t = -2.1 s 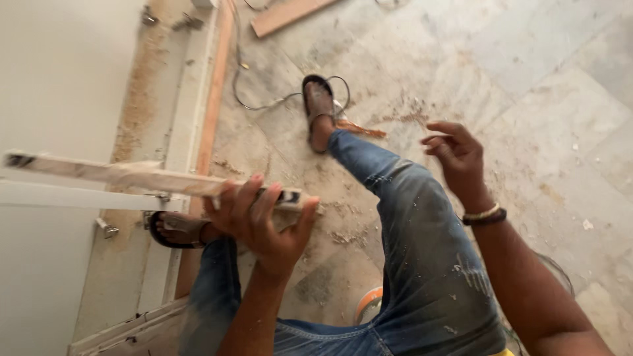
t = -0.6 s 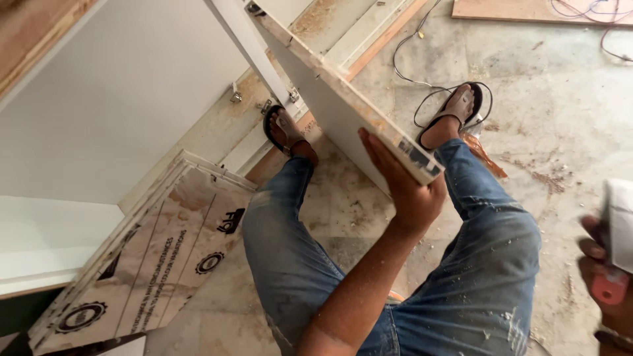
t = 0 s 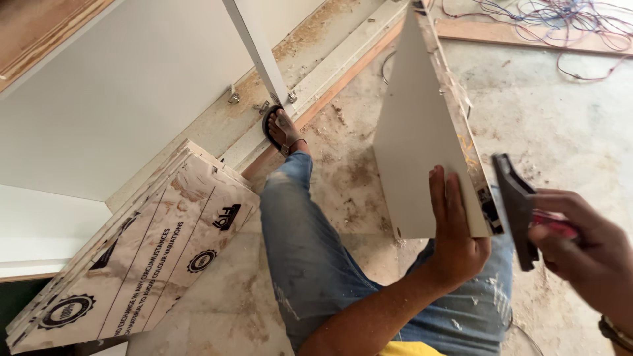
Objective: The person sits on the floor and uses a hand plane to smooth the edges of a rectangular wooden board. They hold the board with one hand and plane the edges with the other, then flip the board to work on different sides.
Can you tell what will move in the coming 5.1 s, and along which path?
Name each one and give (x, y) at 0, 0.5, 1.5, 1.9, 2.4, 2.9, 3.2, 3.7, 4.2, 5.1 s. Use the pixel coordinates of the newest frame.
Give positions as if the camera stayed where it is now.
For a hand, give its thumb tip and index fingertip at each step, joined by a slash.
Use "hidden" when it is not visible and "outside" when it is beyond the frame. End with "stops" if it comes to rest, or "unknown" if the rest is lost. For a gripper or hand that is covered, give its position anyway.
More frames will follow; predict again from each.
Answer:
rectangular board with white face: (430, 133) (451, 135) (463, 174) (418, 169) (421, 170) (423, 165) (418, 163) (419, 160) (415, 166) (414, 165)
small black and red hand plane: (524, 210) (514, 214) (545, 282) (520, 267) (525, 277) (528, 258) (474, 151) (541, 272) (502, 236) (533, 262)
left hand: (479, 216)/(452, 178) (490, 226)/(469, 186) (482, 20)/(468, 55) (367, 34)/(386, 58) (367, 33)/(388, 56) (363, 37)/(388, 57) (362, 32)/(384, 55) (359, 37)/(382, 58) (358, 40)/(379, 65) (359, 37)/(383, 58)
right hand: (539, 224)/(524, 207) (511, 227)/(520, 214) (575, 289)/(554, 267) (540, 301)/(528, 271) (524, 305)/(520, 273) (528, 296)/(519, 268) (479, 183)/(480, 174) (537, 307)/(530, 278) (512, 277)/(501, 248) (527, 292)/(524, 265)

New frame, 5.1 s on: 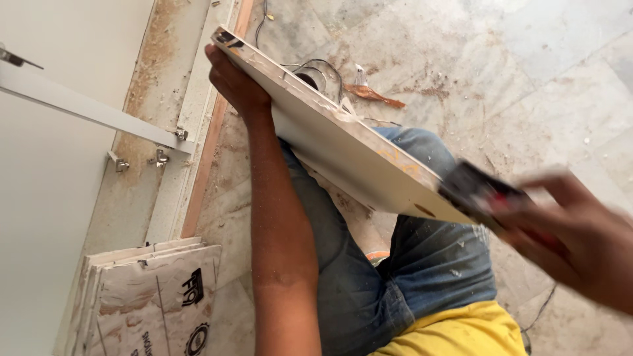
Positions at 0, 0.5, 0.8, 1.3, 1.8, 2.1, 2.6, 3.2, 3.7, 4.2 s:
rectangular board with white face: (341, 146) (343, 144) (345, 152) (350, 147) (342, 144) (342, 142) (352, 146) (343, 145) (364, 167) (358, 163)
small black and red hand plane: (487, 200) (454, 192) (381, 130) (493, 227) (407, 160) (427, 168) (495, 222) (463, 195) (300, 99) (374, 137)
left hand: (206, 52)/(249, 56) (207, 50)/(250, 57) (212, 51)/(252, 57) (216, 50)/(256, 54) (211, 51)/(253, 56) (213, 49)/(252, 55) (221, 54)/(261, 60) (203, 53)/(248, 56) (224, 60)/(261, 70) (223, 56)/(263, 61)
right hand: (494, 234)/(481, 206) (473, 235)/(455, 208) (404, 168)/(391, 150) (497, 255)/(480, 229) (430, 202)/(416, 179) (457, 205)/(449, 186) (504, 255)/(484, 226) (482, 236)/(460, 210) (320, 132)/(318, 118) (399, 174)/(386, 155)

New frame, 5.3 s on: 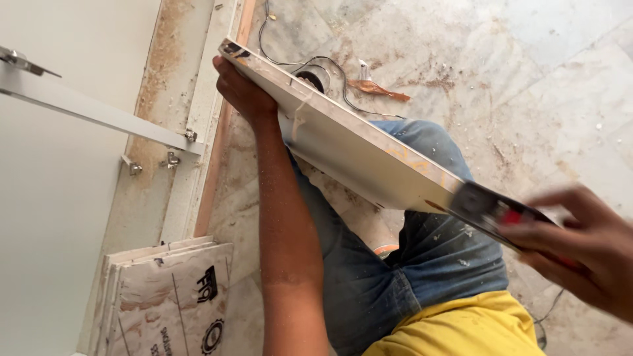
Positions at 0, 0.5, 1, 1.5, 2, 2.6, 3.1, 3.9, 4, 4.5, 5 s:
rectangular board with white face: (356, 148) (359, 158) (357, 149) (374, 144) (390, 137) (376, 133) (361, 153) (339, 132) (347, 122) (304, 63) (306, 65)
small black and red hand plane: (500, 216) (355, 124) (306, 70) (503, 164) (515, 186) (507, 195) (507, 231) (486, 84) (492, 66) (465, 25) (443, 67)
left hand: (215, 62)/(256, 66) (218, 61)/(256, 66) (217, 58)/(253, 55) (507, 236)/(496, 209) (512, 217)/(506, 209) (492, 222)/(481, 228) (474, 210)/(406, 189) (356, 211)/(322, 190) (343, 207)/(316, 188) (251, 146)/(256, 167) (160, 57)/(185, 69)
right hand: (510, 252)/(488, 224) (381, 157)/(372, 141) (332, 99)/(326, 85) (510, 168)/(501, 161) (529, 195)/(515, 184) (522, 204)/(505, 192) (526, 266)/(502, 238) (528, 57)/(472, 74) (516, 51)/(482, 64) (478, 24)/(455, 27) (453, 58)/(426, 38)

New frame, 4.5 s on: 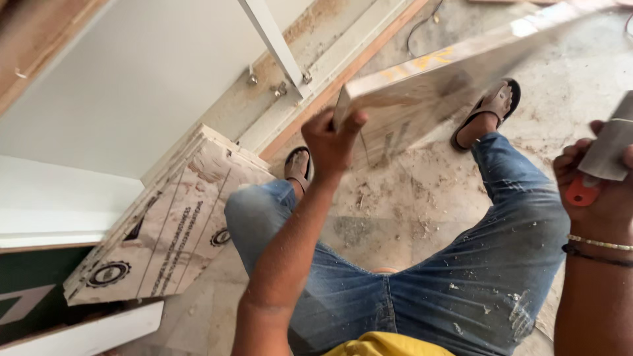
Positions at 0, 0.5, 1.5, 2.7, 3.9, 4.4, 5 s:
rectangular board with white face: (450, 84) (441, 86) (439, 128) (439, 127) (436, 128) (427, 153) (441, 148)
small black and red hand plane: (608, 148) (564, 169) (630, 228) (599, 220) (536, 175) (424, 44) (447, 90)
left hand: (359, 118)/(344, 137) (337, 5)/(343, 26) (355, 12)/(367, 42) (353, 4)/(378, 34) (362, 7)/(387, 37) (363, 14)/(382, 26) (358, 11)/(382, 40)
right hand: (623, 156)/(597, 144) (581, 167)/(567, 134) outside/(615, 215) (610, 255)/(600, 223) (554, 219)/(541, 187) (435, 76)/(431, 62) (462, 128)/(455, 103)

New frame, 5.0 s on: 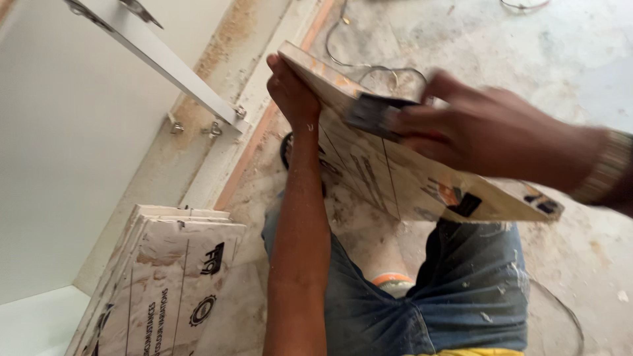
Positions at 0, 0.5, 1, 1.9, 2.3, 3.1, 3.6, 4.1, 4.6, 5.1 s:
rectangular board with white face: (396, 163) (396, 156) (385, 154) (393, 174) (388, 161) (369, 154) (374, 148) (376, 149) (389, 157) (397, 163)
small black and red hand plane: (388, 119) (574, 222) (473, 168) (560, 152) (500, 174) (462, 160) (467, 152) (496, 187) (499, 192) (495, 170)
left hand: (269, 54)/(303, 73) (273, 52)/(310, 68) (263, 60)/(301, 70) (327, 104)/(301, 83) (487, 212)/(486, 193) (458, 193)/(454, 190) (537, 226)/(507, 209) (573, 198)/(545, 183) (592, 173)/(576, 167) (341, 171)/(334, 159)
right hand: (415, 155)/(398, 127) (523, 209)/(507, 178) (477, 193)/(458, 167) (593, 161)/(560, 151) (522, 178)/(500, 165) (483, 176)/(463, 165) (462, 194)/(467, 165) (482, 203)/(484, 168) (487, 211)/(493, 182) (485, 206)/(492, 176)

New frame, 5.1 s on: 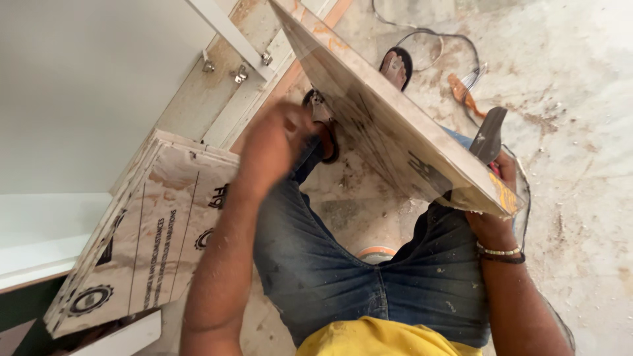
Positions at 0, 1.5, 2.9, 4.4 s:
rectangular board with white face: (386, 124) (372, 112) (376, 129) (374, 134)
small black and red hand plane: (489, 141) (401, 89) (292, 27) (352, 82)
left hand: (312, 120)/(309, 107) (255, 5)/(296, 16) (259, 21)/(294, 29) (251, 16)/(285, 25)
right hand: (468, 179)/(486, 149) (422, 135)/(409, 101) (314, 59)/(324, 51) (370, 124)/(360, 96)

